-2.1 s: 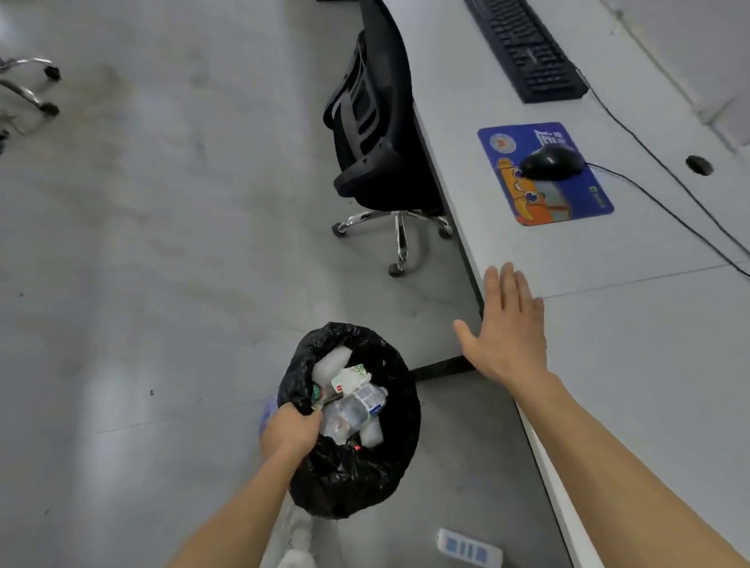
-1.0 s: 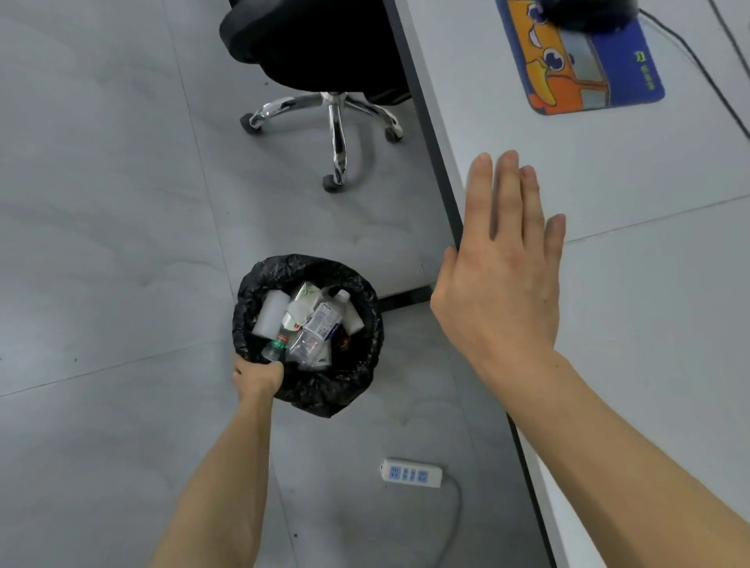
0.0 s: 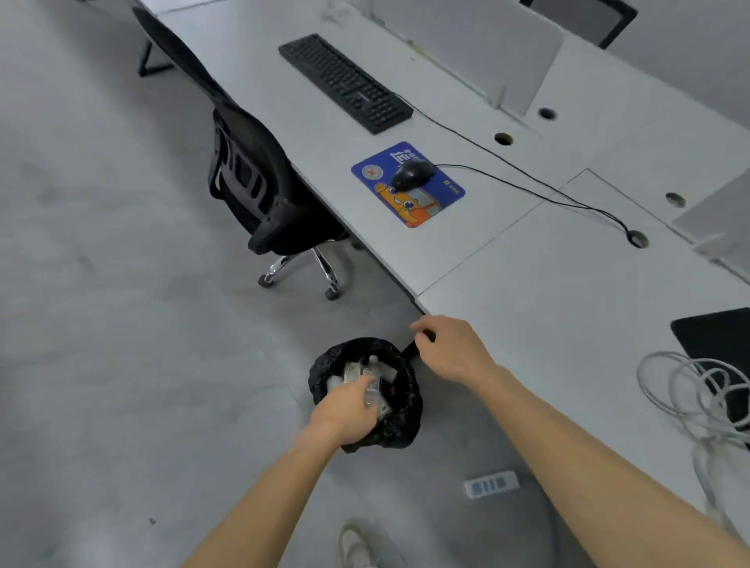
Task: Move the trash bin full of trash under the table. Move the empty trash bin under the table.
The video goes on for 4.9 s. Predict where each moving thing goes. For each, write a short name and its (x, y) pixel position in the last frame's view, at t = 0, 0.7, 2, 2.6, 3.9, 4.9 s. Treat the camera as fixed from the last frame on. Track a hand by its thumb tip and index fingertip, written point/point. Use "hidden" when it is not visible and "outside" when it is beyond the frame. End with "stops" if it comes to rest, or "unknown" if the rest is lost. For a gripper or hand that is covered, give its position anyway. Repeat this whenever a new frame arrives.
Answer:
left hand: (374, 400)/(373, 374) outside unknown

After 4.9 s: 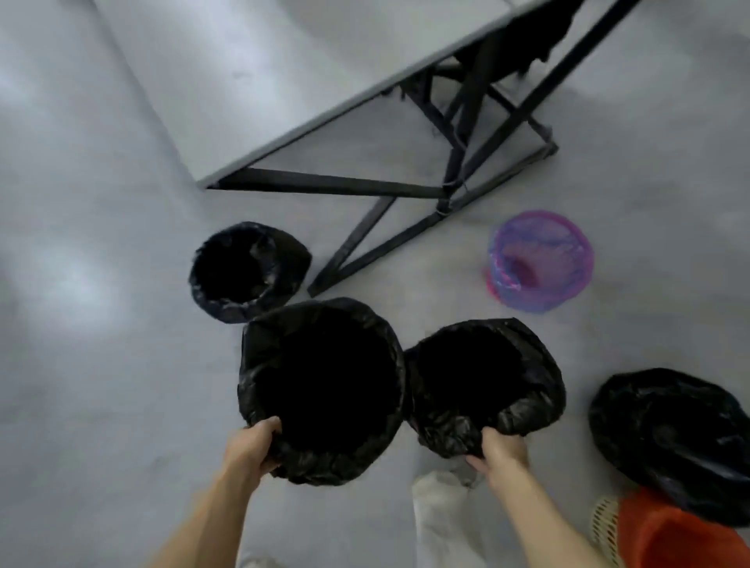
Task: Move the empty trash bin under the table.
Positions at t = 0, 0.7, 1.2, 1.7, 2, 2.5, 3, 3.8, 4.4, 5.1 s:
teal bin with black liner: (323, 389) outside outside outside outside outside outside outside outside outside
light pink bin with black liner: (483, 384) outside outside outside outside outside outside outside outside outside
left hand: (281, 433)/(276, 436) outside outside outside outside outside outside outside outside outside
right hand: (482, 432)/(496, 426) outside outside outside outside outside outside outside outside outside

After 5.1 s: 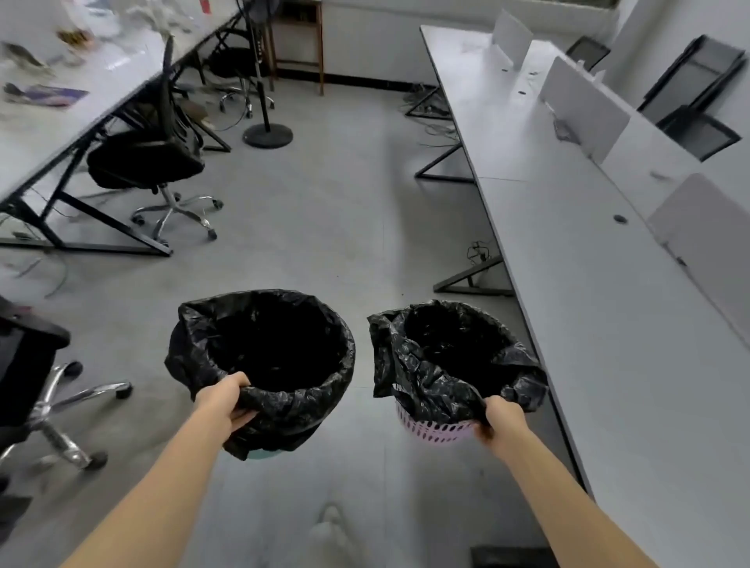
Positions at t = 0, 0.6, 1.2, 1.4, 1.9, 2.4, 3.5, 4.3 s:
teal bin with black liner: (265, 365) (335, 229) (337, 255) (339, 257) (348, 186) (371, 85) (384, 35) (388, 35)
light pink bin with black liner: (455, 367) (435, 256) (425, 260) (425, 265) (422, 234) stops
left hand: (252, 382)/(241, 383) (334, 226)/(328, 230) (341, 254)/(338, 259) (339, 254)/(337, 258) (341, 179)/(337, 188) (356, 96)/(355, 99) (366, 37)/(352, 31) (373, 27)/(373, 28)
right hand: (488, 411)/(479, 410) (451, 262)/(447, 266) (425, 268)/(429, 272) (420, 274)/(427, 280) (392, 176)/(396, 176) (391, 96)/(396, 100) (405, 39)/(407, 42) (410, 12)/(412, 16)

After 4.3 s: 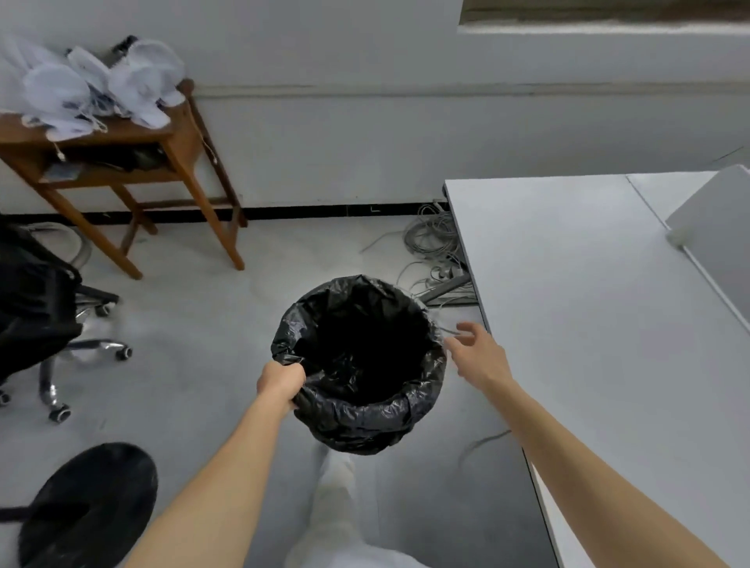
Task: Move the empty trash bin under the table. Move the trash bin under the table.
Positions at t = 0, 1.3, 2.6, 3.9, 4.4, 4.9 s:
teal bin with black liner: (360, 361) (392, 273) (387, 225) hidden hidden hidden
left hand: (296, 383)/(297, 378) (378, 277)/(364, 281) (513, 293)/(533, 290) unknown
right hand: (446, 337)/(453, 324) (440, 206)/(450, 181) (519, 398)/(532, 401) unknown

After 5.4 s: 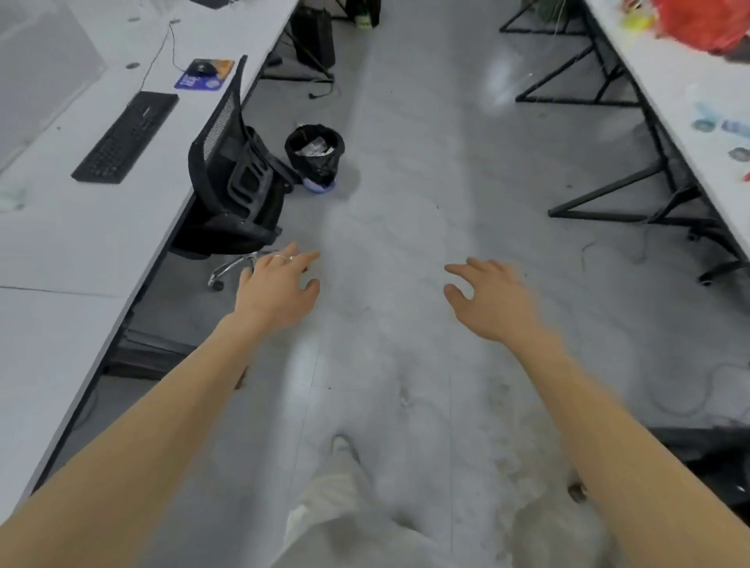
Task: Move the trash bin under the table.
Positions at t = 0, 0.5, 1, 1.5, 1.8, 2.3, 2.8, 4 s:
left hand: (313, 283)/(316, 253) (359, 92)/(361, 79) outside outside outside outside outside outside
right hand: (450, 286)/(448, 266) (447, 86)/(448, 82) outside outside outside outside outside outside

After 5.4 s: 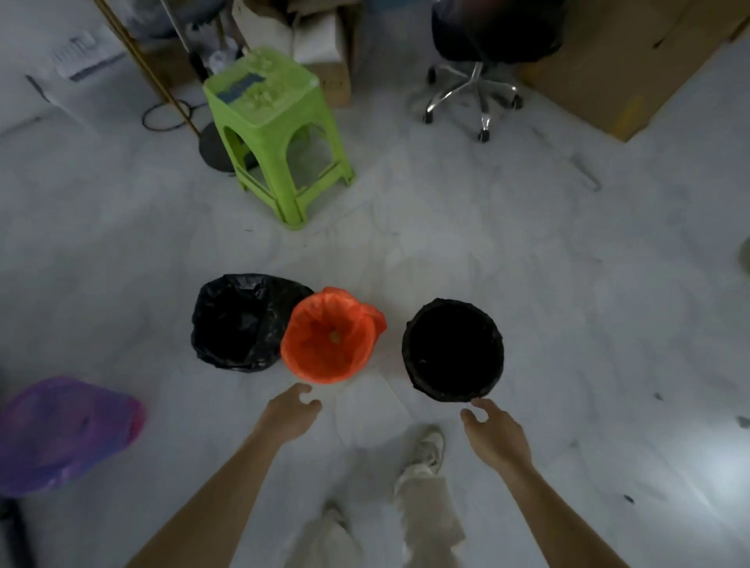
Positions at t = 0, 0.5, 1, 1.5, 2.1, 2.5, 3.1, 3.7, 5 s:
yellow bin with orange liner: (332, 336) (332, 336) (358, 345) (195, 181) (25, 149) outside outside outside outside
magenta bin with black liner: (454, 349) (454, 349) (472, 314) (384, 100) (215, 17) outside outside outside outside
left hand: (318, 400)/(310, 386) (340, 371)/(334, 391) (340, 339)/(337, 350) (169, 202)/(174, 209) (2, 146)/(15, 155) outside outside outside outside
right hand: (466, 410)/(470, 402) (447, 383)/(450, 395) (481, 334)/(487, 334) (411, 102)/(416, 109) outside outside outside outside outside

